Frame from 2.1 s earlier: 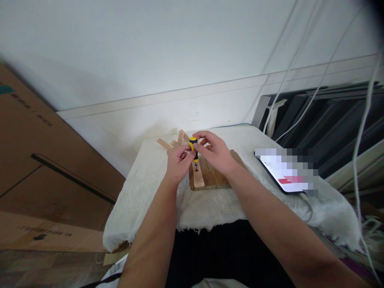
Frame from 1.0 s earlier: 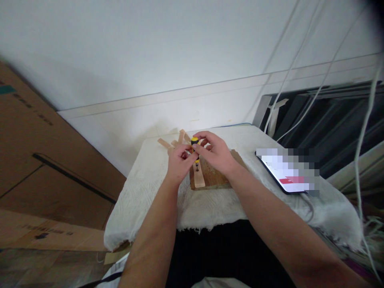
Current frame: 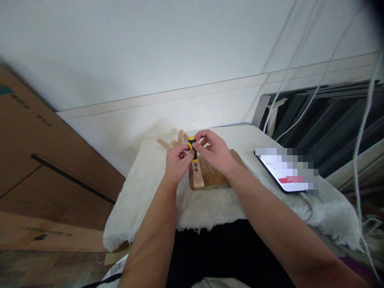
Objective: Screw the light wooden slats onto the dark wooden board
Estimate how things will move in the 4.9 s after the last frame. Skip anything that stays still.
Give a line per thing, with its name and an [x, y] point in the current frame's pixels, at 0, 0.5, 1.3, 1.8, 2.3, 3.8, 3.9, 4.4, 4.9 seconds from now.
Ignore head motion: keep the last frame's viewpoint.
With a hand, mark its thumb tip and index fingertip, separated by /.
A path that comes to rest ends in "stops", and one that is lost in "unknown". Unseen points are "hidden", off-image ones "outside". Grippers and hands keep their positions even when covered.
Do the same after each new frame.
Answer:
yellow and black screwdriver: [193, 150] [193, 150] [194, 150] [195, 150] [196, 150] [222, 139] [221, 140] [216, 142] [215, 147]
left hand: [194, 151]/[194, 151] [194, 151]/[194, 149] [196, 150]/[196, 150] [194, 150]/[195, 148] [196, 152]/[195, 150] [178, 152]/[182, 146] [179, 152]/[183, 148] [176, 153]/[172, 146] [184, 148]/[182, 142]
right hand: [195, 145]/[195, 140] [194, 145]/[194, 139] [195, 145]/[195, 137] [195, 144]/[194, 138] [194, 145]/[195, 139] [227, 127]/[227, 126] [226, 128]/[226, 126] [219, 133]/[218, 130] [216, 133]/[215, 134]

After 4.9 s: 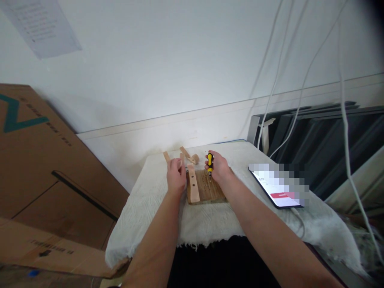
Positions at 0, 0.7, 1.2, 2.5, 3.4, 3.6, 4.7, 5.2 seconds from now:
yellow and black screwdriver: [210, 164] [204, 169] [211, 171] [212, 178] [227, 178] [217, 168] [212, 174] [212, 177]
curved light wooden slat: [182, 161] [186, 149] [197, 153] [203, 179] [212, 171] [198, 157] [209, 182] [208, 186]
left hand: [183, 165]/[182, 160] [196, 170]/[194, 171] [186, 166]/[183, 161] [199, 170]/[197, 167] [206, 179]/[202, 171] [197, 168]/[192, 165] [193, 167]/[194, 168] [194, 165]/[196, 166]
right hand: [210, 152]/[210, 152] [195, 155]/[193, 158] [199, 154]/[199, 158] [206, 182]/[204, 182] [209, 165]/[203, 170] [208, 154]/[201, 160] [206, 179]/[204, 175] [209, 183]/[204, 178]

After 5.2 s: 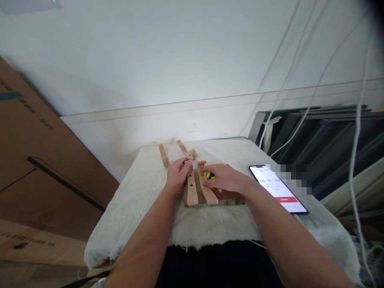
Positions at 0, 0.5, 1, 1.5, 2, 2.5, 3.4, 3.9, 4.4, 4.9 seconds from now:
yellow and black screwdriver: [209, 175] [210, 174] [222, 166] [222, 151] [221, 154] [218, 154] [218, 153] [210, 165] [213, 163] [212, 168]
left hand: [191, 161]/[193, 162] [193, 160]/[194, 159] [174, 157]/[180, 155] [183, 170]/[184, 171] [180, 170]/[180, 171] [175, 160]/[176, 160] [201, 169]/[203, 170] [202, 169]/[203, 171] stops
right hand: [206, 182]/[201, 176] [207, 180]/[201, 178] [214, 158]/[208, 150] [224, 140]/[218, 141] [223, 140]/[220, 144] [222, 141]/[218, 146] [216, 157]/[211, 154] [203, 169]/[201, 167] [205, 167]/[203, 167] [203, 171]/[200, 170]

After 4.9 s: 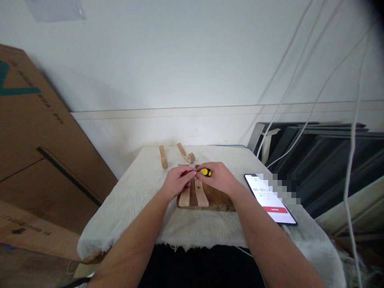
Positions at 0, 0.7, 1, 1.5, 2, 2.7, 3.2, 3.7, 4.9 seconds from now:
yellow and black screwdriver: [206, 172] [207, 170] [206, 170] [205, 170] [206, 170] [204, 171] [204, 174] [202, 176] [218, 159]
left hand: [196, 173]/[196, 177] [197, 173]/[197, 178] [197, 173]/[198, 178] [197, 171]/[197, 178] [196, 172]/[200, 172] [175, 167]/[177, 171] [174, 178]/[172, 182] [179, 172]/[176, 179] [193, 170]/[194, 175]
right hand: [198, 175]/[195, 173] [199, 173]/[195, 172] [198, 173]/[196, 171] [198, 173]/[196, 171] [199, 172]/[197, 170] [200, 174]/[197, 172] [200, 176]/[198, 175] [200, 179]/[196, 177] [209, 156]/[208, 156]

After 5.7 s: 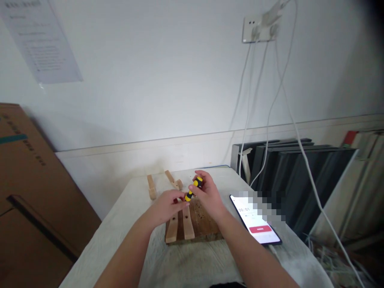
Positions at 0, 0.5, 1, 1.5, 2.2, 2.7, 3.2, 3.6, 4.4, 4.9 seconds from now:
left hand: [189, 203]/[188, 207] [187, 196]/[186, 203] [184, 197]/[186, 195] [188, 201]/[187, 199] stops
right hand: [191, 187]/[195, 174] [190, 187]/[188, 176] [185, 193]/[183, 188] [185, 198]/[184, 186] stops

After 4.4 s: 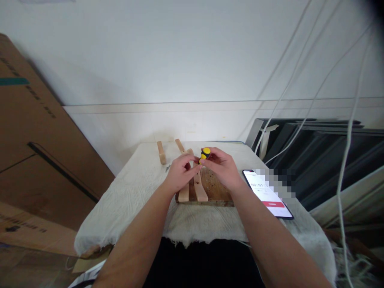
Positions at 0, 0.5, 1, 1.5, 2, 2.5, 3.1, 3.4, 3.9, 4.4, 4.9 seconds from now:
yellow and black screwdriver: [204, 155] [203, 156] [200, 155] [198, 154] [203, 154] [199, 154] [200, 155] [199, 155] stops
left hand: [201, 166]/[200, 164] [201, 166]/[199, 164] [200, 165]/[200, 163] [199, 163]/[199, 164] [200, 166]/[199, 163] [194, 158]/[195, 150] [199, 162]/[199, 157] [199, 161]/[199, 158] [198, 160]/[196, 157] stops
right hand: [201, 162]/[201, 153] [200, 163]/[200, 153] [201, 161]/[197, 148] [198, 162]/[197, 156] [198, 160]/[204, 157] [201, 159]/[197, 156] [198, 163]/[200, 159] [197, 164]/[199, 159] [196, 165]/[196, 160] stops

